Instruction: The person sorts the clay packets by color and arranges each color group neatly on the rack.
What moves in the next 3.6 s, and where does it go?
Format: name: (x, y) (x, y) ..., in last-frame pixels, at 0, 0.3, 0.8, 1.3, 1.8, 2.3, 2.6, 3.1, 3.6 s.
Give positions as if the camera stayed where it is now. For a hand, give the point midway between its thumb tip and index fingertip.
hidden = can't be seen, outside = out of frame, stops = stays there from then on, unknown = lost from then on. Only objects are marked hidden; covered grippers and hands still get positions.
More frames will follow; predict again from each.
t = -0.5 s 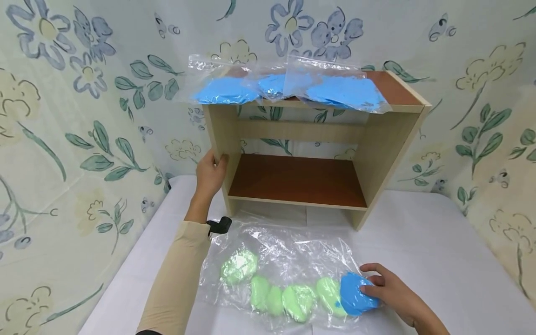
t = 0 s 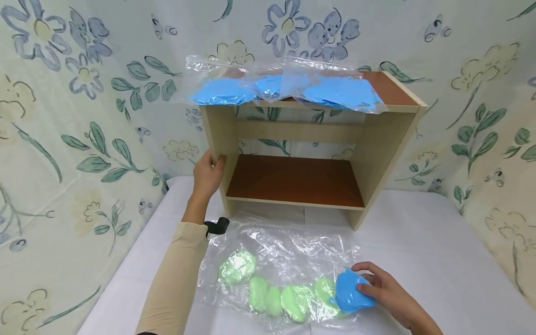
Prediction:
blue clay packet: (353, 290) (352, 284) (364, 260) (364, 220) (371, 182) (407, 106) (403, 96) (388, 76) (368, 93)
right hand: (358, 280) (354, 276) (363, 254) (366, 223) (380, 174) (425, 87) (420, 73) (406, 56) (383, 75)

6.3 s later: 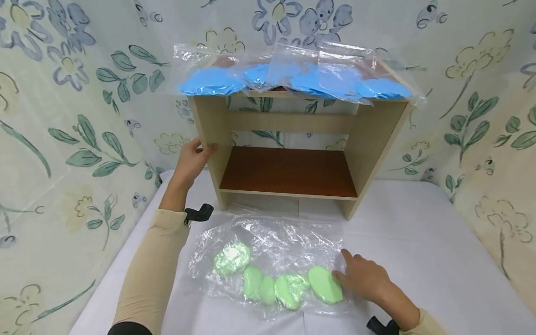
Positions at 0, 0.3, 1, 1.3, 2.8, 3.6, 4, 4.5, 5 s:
oval green clay packet: (325, 285) (325, 284) (327, 287) (328, 276) (286, 204) (258, 174) (252, 180) (249, 179) (239, 175)
right hand: (342, 263) (338, 262) (331, 275) (329, 263) (292, 191) (267, 163) (262, 162) (246, 179) (236, 177)

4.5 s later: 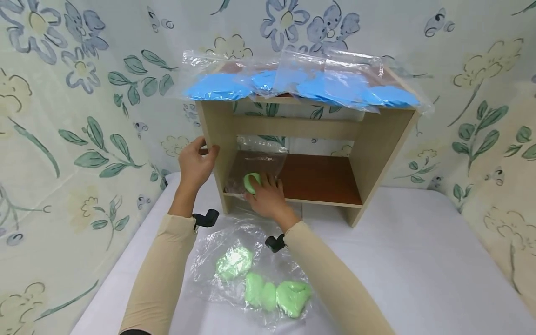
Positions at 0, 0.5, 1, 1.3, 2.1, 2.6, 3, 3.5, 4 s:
oval green clay packet: (254, 183) (243, 180) stops
lumpy green clay packet: (293, 298) (293, 298) (293, 298) (293, 298) (293, 298) (293, 298) (296, 294) (297, 291) (302, 283)
right hand: (250, 184) (241, 181) (240, 178) (251, 185) (304, 237) (317, 264) (323, 270) (320, 266) (316, 262)

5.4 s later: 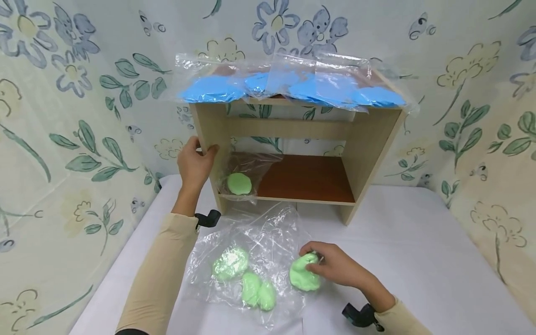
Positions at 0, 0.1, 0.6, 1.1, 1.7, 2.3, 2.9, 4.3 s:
lumpy green clay packet: (305, 272) (306, 269) (311, 245) (311, 210) (291, 190) (271, 187) (266, 186) (265, 188)
right hand: (308, 265) (308, 263) (313, 239) (312, 205) (294, 180) (285, 177) (269, 176) (277, 212)

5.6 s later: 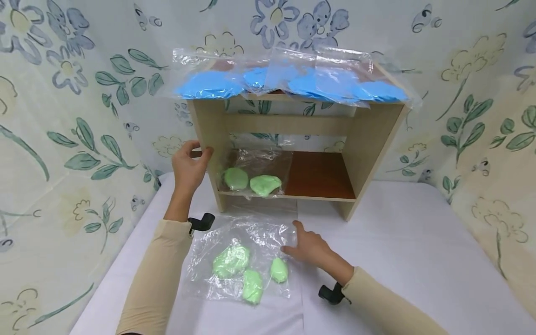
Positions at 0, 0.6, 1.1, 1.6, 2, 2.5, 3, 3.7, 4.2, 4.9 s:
small green clay packet: (279, 270) (276, 271) (284, 260) (299, 246) (307, 240) (317, 226) (315, 199) (309, 168) (309, 178) (309, 173)
right hand: (291, 237) (276, 266) (284, 256) (298, 243) (306, 236) (315, 221) (313, 195) (310, 161) (311, 171) (315, 165)

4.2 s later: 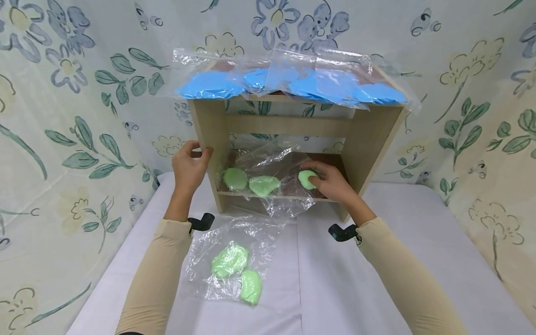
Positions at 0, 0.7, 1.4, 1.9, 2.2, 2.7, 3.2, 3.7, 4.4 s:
small green clay packet: (308, 179) (308, 174) (295, 186) (290, 186) (285, 187) stops
oblong green clay packet: (250, 287) (250, 287) (250, 287) (250, 287) (250, 287) (250, 287) (250, 287) (254, 282) (272, 263)
right hand: (310, 172) (314, 166) (297, 177) (291, 186) (286, 187) (296, 184) (281, 252) (272, 256) (284, 236)

